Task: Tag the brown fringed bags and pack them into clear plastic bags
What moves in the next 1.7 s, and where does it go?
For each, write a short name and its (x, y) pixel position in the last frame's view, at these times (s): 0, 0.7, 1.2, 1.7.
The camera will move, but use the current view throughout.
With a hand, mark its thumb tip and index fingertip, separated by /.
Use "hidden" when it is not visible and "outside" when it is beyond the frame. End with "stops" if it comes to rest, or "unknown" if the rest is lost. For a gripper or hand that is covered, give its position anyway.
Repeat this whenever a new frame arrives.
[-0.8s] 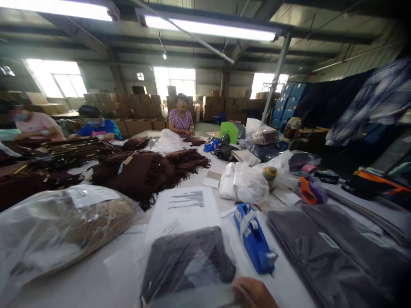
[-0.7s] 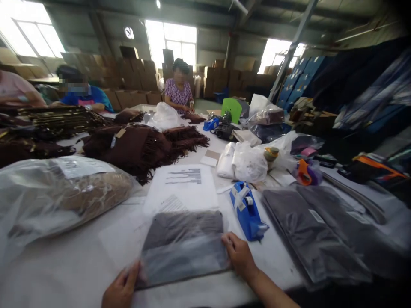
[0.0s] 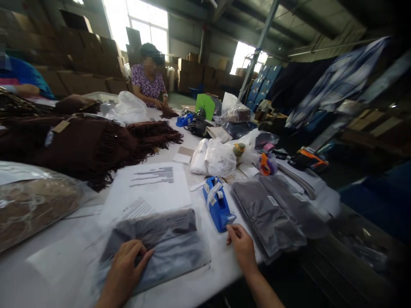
piece of clear tape: (230, 221) (231, 211) (227, 223) (173, 217)
right hand: (228, 225)/(226, 228) (239, 210)/(234, 206) (230, 224)/(235, 206) (179, 229)/(171, 208)

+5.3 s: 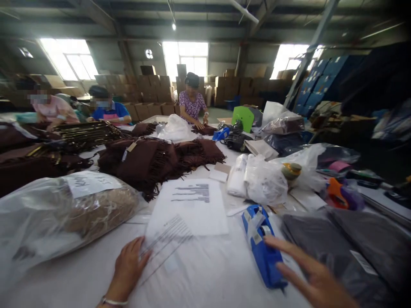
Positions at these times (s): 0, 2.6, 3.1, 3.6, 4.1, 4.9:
brown fringed bag with strap: hidden (175, 244) (177, 243) (176, 238) (173, 229) (172, 249)
clear plastic bag with printed text: (164, 244) (186, 196) stops
left hand: (149, 247)/(144, 237) (161, 277)/(172, 265) (215, 201)/(214, 206) (219, 210)/(216, 212) (216, 203)/(214, 208) (179, 255)/(180, 243)
right hand: (284, 262)/(274, 240) (230, 218)/(221, 218) (218, 215)/(215, 217) (220, 215)/(216, 218) (215, 221)/(211, 223) (224, 237)/(222, 235)

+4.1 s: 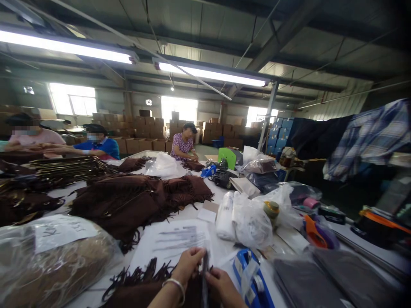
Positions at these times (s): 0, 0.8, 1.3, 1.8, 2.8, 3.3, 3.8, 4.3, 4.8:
brown fringed bag with strap: (157, 293) outside (156, 300) outside (165, 227) outside outside outside outside
left hand: (206, 251)/(205, 259) outside unknown
right hand: (206, 276)/(201, 280) (217, 298)/(215, 295) (204, 289)/(203, 288) outside (174, 223)/(173, 221) outside outside outside outside

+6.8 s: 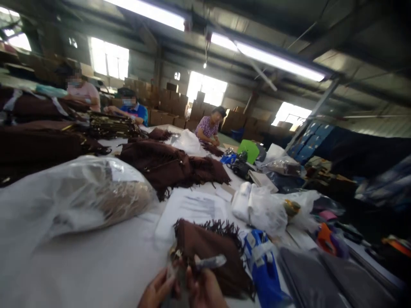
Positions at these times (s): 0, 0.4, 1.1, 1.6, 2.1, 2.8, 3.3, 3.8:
brown fringed bag with strap: (212, 255) (207, 265) (202, 266) (205, 257) (208, 265) (209, 257) (216, 256) (196, 289)
left hand: (176, 275)/(179, 276) (167, 284)/(171, 280) (169, 284)/(166, 266) (160, 288)/(163, 293) (168, 276)/(169, 281) (198, 296)/(209, 272) (191, 265)/(212, 249) outside/(197, 306)
right hand: (195, 258)/(190, 256) (180, 290)/(173, 294) (185, 280)/(174, 281) (197, 264)/(184, 262) outside (227, 291)/(214, 276) (225, 291)/(212, 282) unknown

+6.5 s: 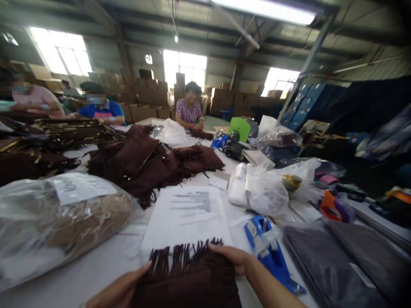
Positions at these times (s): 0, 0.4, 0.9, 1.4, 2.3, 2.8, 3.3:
brown fringed bag with strap: (187, 281) (183, 291) outside outside outside outside (206, 298)
clear plastic bag with printed text: (187, 216) (187, 216) (187, 216) (187, 216) (187, 216) (189, 228) (203, 237)
left hand: (153, 266)/(167, 276) (175, 247)/(185, 257) outside (157, 294)/(162, 286) outside/(199, 289) (197, 270)/(204, 267) (198, 250)/(195, 255)
right hand: (212, 247)/(206, 266) (203, 244)/(195, 259) outside (184, 289)/(184, 293) (223, 304)/(210, 292) unknown

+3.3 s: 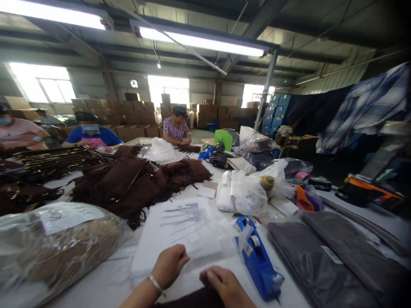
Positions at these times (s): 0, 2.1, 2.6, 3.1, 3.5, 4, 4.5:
brown fringed bag with strap: (193, 299) outside outside outside outside (169, 285) (187, 294)
clear plastic bag with printed text: (189, 244) (181, 294) outside outside (184, 300) (183, 264) (191, 302)
right hand: (207, 267)/(200, 275) (214, 279)/(213, 272) unknown

